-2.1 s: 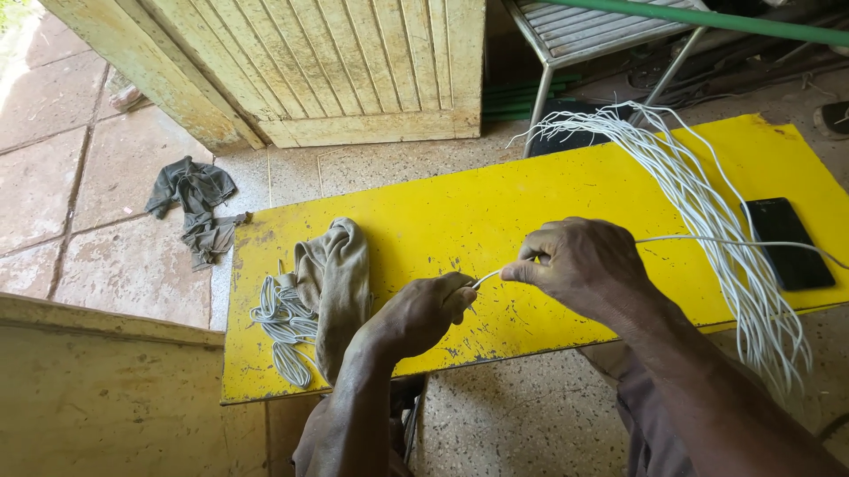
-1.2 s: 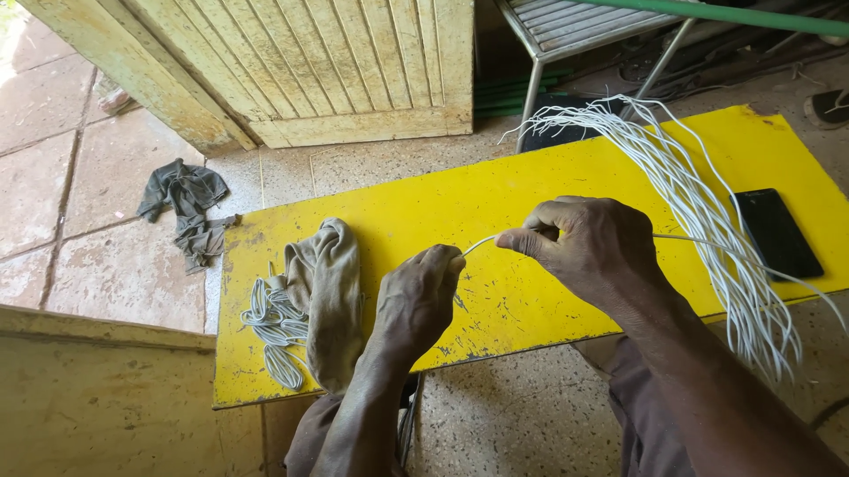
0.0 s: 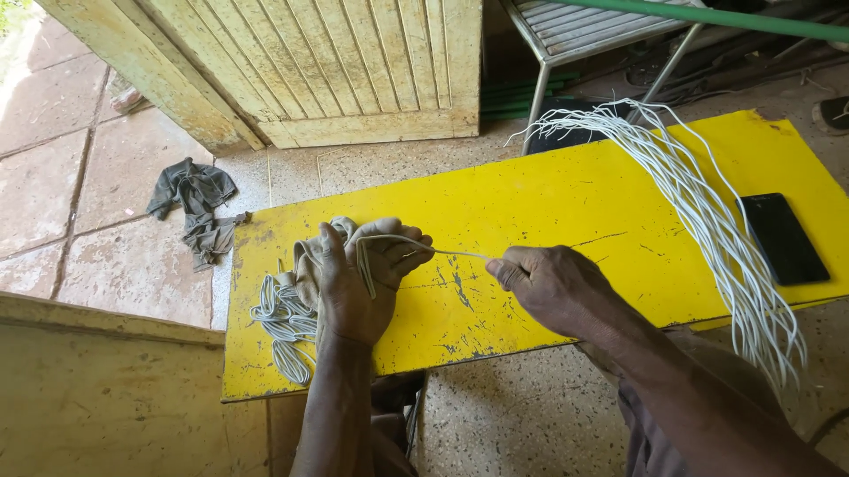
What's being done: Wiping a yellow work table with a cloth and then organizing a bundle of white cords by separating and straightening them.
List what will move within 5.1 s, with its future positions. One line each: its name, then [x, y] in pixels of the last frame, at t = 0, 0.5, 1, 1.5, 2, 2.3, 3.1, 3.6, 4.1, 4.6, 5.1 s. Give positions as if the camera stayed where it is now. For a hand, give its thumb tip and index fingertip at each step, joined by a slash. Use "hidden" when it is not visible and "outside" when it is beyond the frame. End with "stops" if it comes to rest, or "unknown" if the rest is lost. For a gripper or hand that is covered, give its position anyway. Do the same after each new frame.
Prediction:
white cord: [385, 240] [384, 308] [378, 298] [464, 256] [448, 233] [417, 226] [371, 269] [415, 261] [448, 266] [404, 250] [347, 258]
left hand: [323, 229]/[397, 226] [284, 244]/[347, 272] [286, 240]/[347, 265] [435, 260]/[444, 258] [420, 242]/[441, 249] [383, 236]/[410, 216] [307, 247]/[370, 248] [362, 225]/[394, 246] [426, 236]/[443, 261] [397, 234]/[408, 230] [314, 237]/[313, 225]
right hand: [499, 256]/[511, 292] [422, 323]/[444, 347] [429, 302]/[448, 340] [514, 234]/[548, 269] [496, 226]/[521, 263] [472, 226]/[488, 258] [456, 273]/[477, 315] [486, 249]/[511, 285] [492, 239]/[506, 254] [458, 237]/[484, 261] [471, 257]/[498, 301]

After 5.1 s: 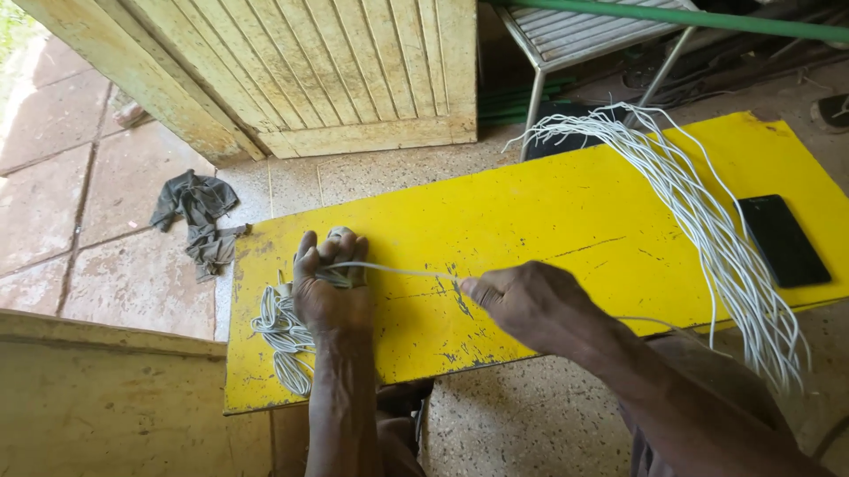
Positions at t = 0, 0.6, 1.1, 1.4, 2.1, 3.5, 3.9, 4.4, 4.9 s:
white cord: [345, 269] [412, 273] [416, 246] [355, 242] [345, 274] [419, 263] [404, 279] [388, 283] [439, 282]
left hand: [312, 248]/[311, 236] [430, 290]/[416, 252] [420, 257]/[415, 278] [318, 245]/[356, 252] [303, 256]/[338, 248] [427, 265]/[419, 287] [365, 247]/[405, 258] [356, 251]/[391, 255] [430, 279]/[434, 272]
right hand: [468, 266]/[496, 309] [534, 224]/[583, 269] [520, 216]/[561, 255] [444, 255]/[479, 292] [407, 327]/[427, 346] [499, 256]/[507, 287] [438, 305]/[446, 339] [429, 308]/[434, 357] [497, 251]/[521, 278]

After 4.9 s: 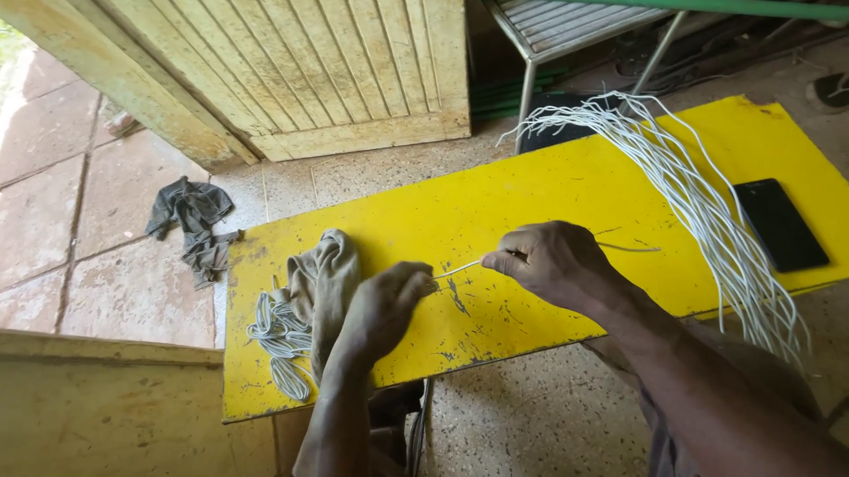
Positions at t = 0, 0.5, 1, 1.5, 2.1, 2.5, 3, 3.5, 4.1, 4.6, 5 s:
white cord: [435, 278] [425, 246] [394, 272] [390, 259] [446, 284] [423, 274] [403, 300] [386, 287] [435, 274] [444, 268] [444, 268]
left hand: [426, 275]/[430, 268] [432, 254]/[428, 265] [353, 246]/[386, 246] [348, 240]/[377, 238] [436, 252]/[446, 296] [401, 241]/[432, 277] [386, 250]/[421, 266] [331, 238]/[380, 264] [436, 269]/[430, 249] [466, 276]/[456, 281] [429, 260]/[456, 278]
right hand: [492, 245]/[517, 271] [520, 211]/[530, 225] [437, 305]/[454, 351] [457, 274]/[474, 316] [489, 251]/[508, 254] [488, 257]/[507, 296] [439, 297]/[457, 340] [429, 335]/[418, 372] [481, 249]/[499, 291] [491, 251]/[507, 305] [468, 258]/[455, 297]

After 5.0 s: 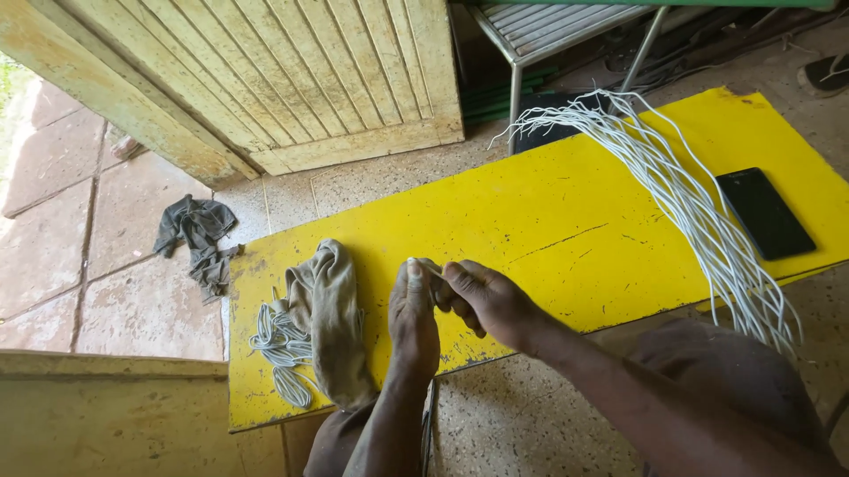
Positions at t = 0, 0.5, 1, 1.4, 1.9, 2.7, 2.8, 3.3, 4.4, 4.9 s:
grey-beige cloth: [329, 310] [329, 310] [329, 310] [329, 310] [322, 316] [330, 236] [338, 217] [332, 239] [318, 249] [318, 249]
left hand: [414, 261]/[443, 278] [411, 253]/[453, 269] [403, 261]/[449, 270] [302, 276]/[310, 295] [317, 295]/[304, 303] [305, 234]/[318, 232] [296, 215]/[311, 212] [306, 236]/[292, 238] [419, 257]/[426, 251] [476, 265]/[482, 261]
right hand: [452, 258]/[443, 296] [444, 268]/[430, 282] [427, 279]/[432, 283] [443, 289]/[451, 291] [426, 293]/[431, 297] [443, 254]/[452, 270] [447, 251]/[455, 267] [449, 245]/[456, 262] [703, 147]/[694, 148] [718, 182]/[709, 175]

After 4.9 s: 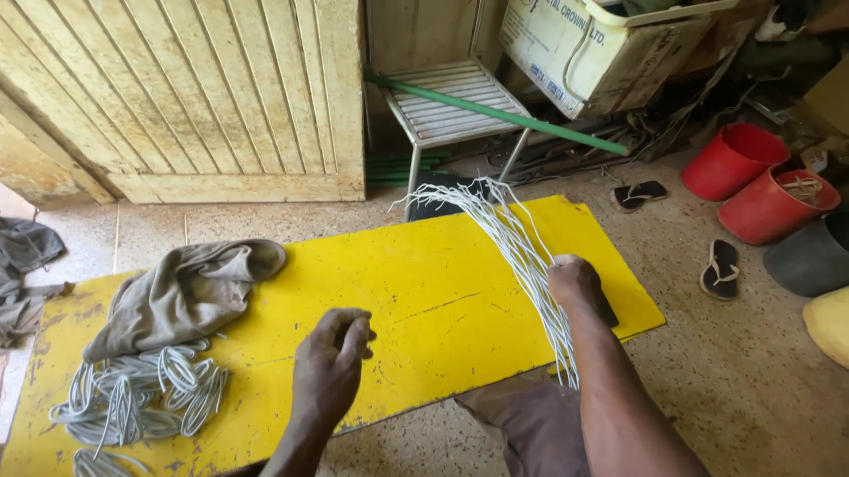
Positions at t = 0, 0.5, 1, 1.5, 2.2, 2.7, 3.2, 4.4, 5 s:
white cord: hidden [558, 243] [549, 263] [547, 264] [537, 263] [551, 254] [530, 282] [527, 245] [459, 257]
left hand: [363, 325]/[370, 322] [360, 320]/[367, 319] [362, 321]/[369, 319] [359, 321]/[367, 317] [360, 322]/[369, 317] [362, 321]/[370, 317] [364, 322]/[372, 318] [281, 305]/[270, 283] [239, 303]/[198, 265]
right hand: [561, 270]/[556, 264] [565, 255]/[562, 258] [550, 270]/[555, 263] [547, 273]/[552, 269] [530, 276]/[535, 273] [554, 268]/[552, 257] [530, 288]/[528, 284] [532, 249]/[527, 243] [511, 273]/[506, 267]

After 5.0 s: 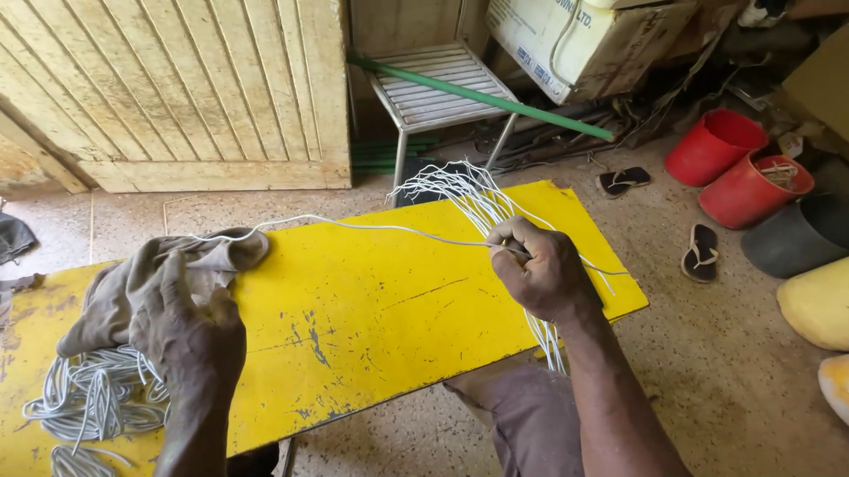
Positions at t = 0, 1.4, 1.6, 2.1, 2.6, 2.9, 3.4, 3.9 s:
white cord: [444, 240] [436, 236] [432, 289] [442, 336] [448, 333] [454, 333] [456, 362] [449, 333]
white cord: [550, 228] [550, 228] [550, 228] [530, 214] [548, 210] [575, 236] hidden hidden
left hand: [219, 292]/[174, 253] [269, 286]/[266, 275] [310, 308]/[313, 297] [345, 334]/[350, 332] [351, 336]/[354, 336] [352, 337]/[356, 338] [360, 346]/[361, 348] [357, 332]/[360, 329]
right hand: [496, 255]/[491, 249] [563, 246]/[568, 256] [512, 283]/[505, 301] [562, 231]/[557, 232] [593, 248]/[593, 260] [632, 326]/[623, 327] [585, 411]/[582, 425] [598, 326]/[595, 315]

